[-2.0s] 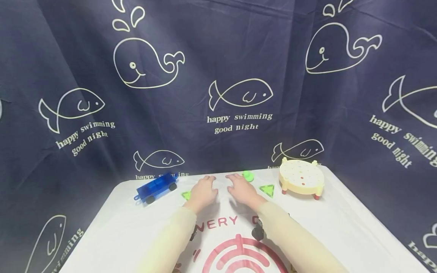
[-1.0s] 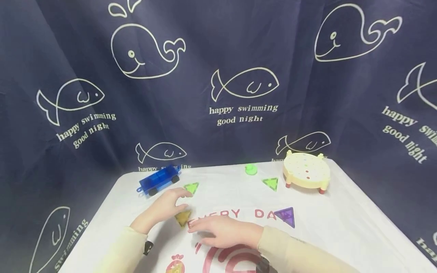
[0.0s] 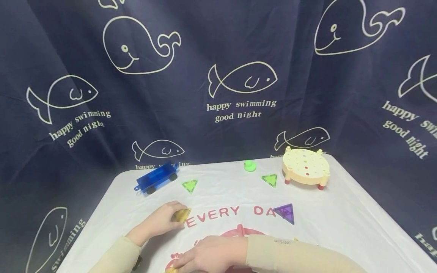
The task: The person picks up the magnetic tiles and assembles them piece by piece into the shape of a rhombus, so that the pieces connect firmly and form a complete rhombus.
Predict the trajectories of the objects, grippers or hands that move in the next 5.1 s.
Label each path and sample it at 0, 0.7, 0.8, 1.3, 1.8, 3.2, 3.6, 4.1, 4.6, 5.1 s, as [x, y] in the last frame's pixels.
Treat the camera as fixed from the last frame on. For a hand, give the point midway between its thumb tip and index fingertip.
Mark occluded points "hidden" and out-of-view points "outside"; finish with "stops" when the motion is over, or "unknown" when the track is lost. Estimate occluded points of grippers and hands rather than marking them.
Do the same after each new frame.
yellow triangular magnetic tile: [182, 215] [182, 216] [182, 216] [183, 215] [183, 215] [214, 210] [215, 210] [216, 207] [220, 207] [221, 207]
yellow triangular magnetic tile: [171, 270] [204, 248] [207, 245] [224, 224] [230, 212] [226, 212] stops
left hand: [190, 218] [185, 221] [185, 220] [185, 219] [186, 220] [215, 211] [217, 208] [218, 206] [219, 208] [206, 198]
right hand: outside [220, 249] [224, 247] [238, 230] [241, 222] [232, 213] stops

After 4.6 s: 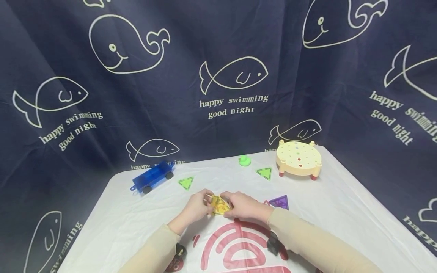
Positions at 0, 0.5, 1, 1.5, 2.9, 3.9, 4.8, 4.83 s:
yellow triangular magnetic tile: [216, 202] [217, 203] [216, 203] [217, 201] [222, 195] stops
green triangular magnetic tile: [186, 183] [186, 183] [186, 182] [185, 185] [202, 206] [212, 204] stops
left hand: [216, 204] [202, 194] [189, 183] [188, 188] [202, 207] [215, 201] [220, 198] [220, 198]

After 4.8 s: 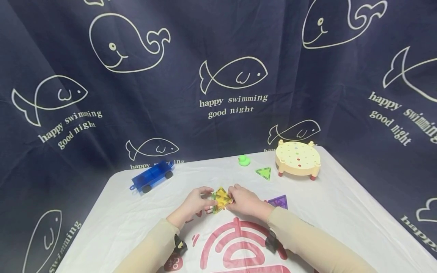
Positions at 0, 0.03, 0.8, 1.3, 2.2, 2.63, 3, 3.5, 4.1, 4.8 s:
yellow triangular magnetic tile: [221, 195] [221, 195] [221, 196] [221, 197] [203, 199] [200, 199] stops
yellow triangular magnetic tile: [223, 202] [223, 202] [223, 203] [224, 203] [204, 207] stops
green triangular magnetic tile: [214, 202] [214, 202] [216, 200] [216, 200] [198, 204] [195, 203] stops
purple triangular magnetic tile: [280, 202] [280, 202] [280, 202] [280, 202] [280, 202] [278, 202] [276, 201] [270, 201] [250, 199] [239, 200]
left hand: [220, 198] [220, 198] [221, 198] [222, 199] [205, 204] [202, 204] [203, 203] [202, 203] [195, 207] [220, 227]
right hand: [232, 205] [232, 205] [232, 205] [232, 206] [244, 202] [267, 207] [277, 212] [271, 215] [251, 212] [246, 210]

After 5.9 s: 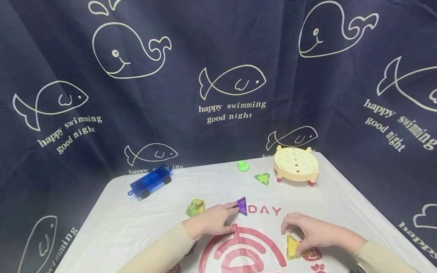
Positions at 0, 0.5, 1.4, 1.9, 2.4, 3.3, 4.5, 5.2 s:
yellow triangular magnetic tile: [293, 247] [293, 247] [280, 228] [263, 210] [251, 199] [234, 198] stops
left hand: [242, 220] [237, 224] [236, 228] stops
right hand: [296, 246] [293, 243] [282, 229] [266, 211] [256, 196] [241, 199] [239, 203] [263, 184]

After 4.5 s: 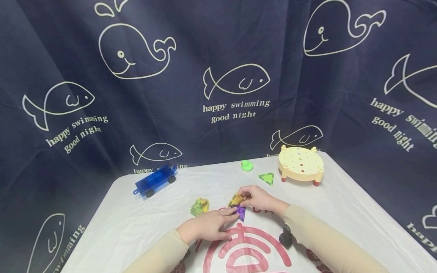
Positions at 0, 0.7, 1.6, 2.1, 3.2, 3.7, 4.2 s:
green triangular magnetic tile: [267, 178] [266, 179] [264, 189] [263, 200] [263, 200] [262, 199] [255, 203]
right hand: [243, 202] [267, 184] [269, 203] [270, 214] [272, 200] [272, 199] [264, 202]

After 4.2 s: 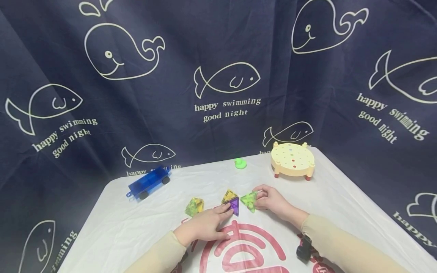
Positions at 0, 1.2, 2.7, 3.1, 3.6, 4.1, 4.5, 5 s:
yellow triangular magnetic tile: [198, 202] [198, 202] [198, 202] [197, 203] [198, 202] [209, 200] [219, 197] [221, 197]
yellow triangular magnetic tile: [199, 209] [199, 209] [199, 209] [199, 211] [200, 210] [212, 208] [222, 205] [224, 204]
green triangular magnetic tile: [192, 209] [192, 209] [192, 209] [194, 210] [194, 208] [207, 207] [216, 204] [219, 203]
green triangular magnetic tile: [249, 200] [241, 201] [237, 201] [237, 200] [240, 199] [243, 198] [241, 198] [237, 198]
left hand: [236, 224] [236, 224] [204, 196] [195, 202] [199, 208] [212, 206] [221, 203] [223, 202]
right hand: [258, 199] [245, 200] [244, 197] [237, 202] [238, 203] [244, 200] stops

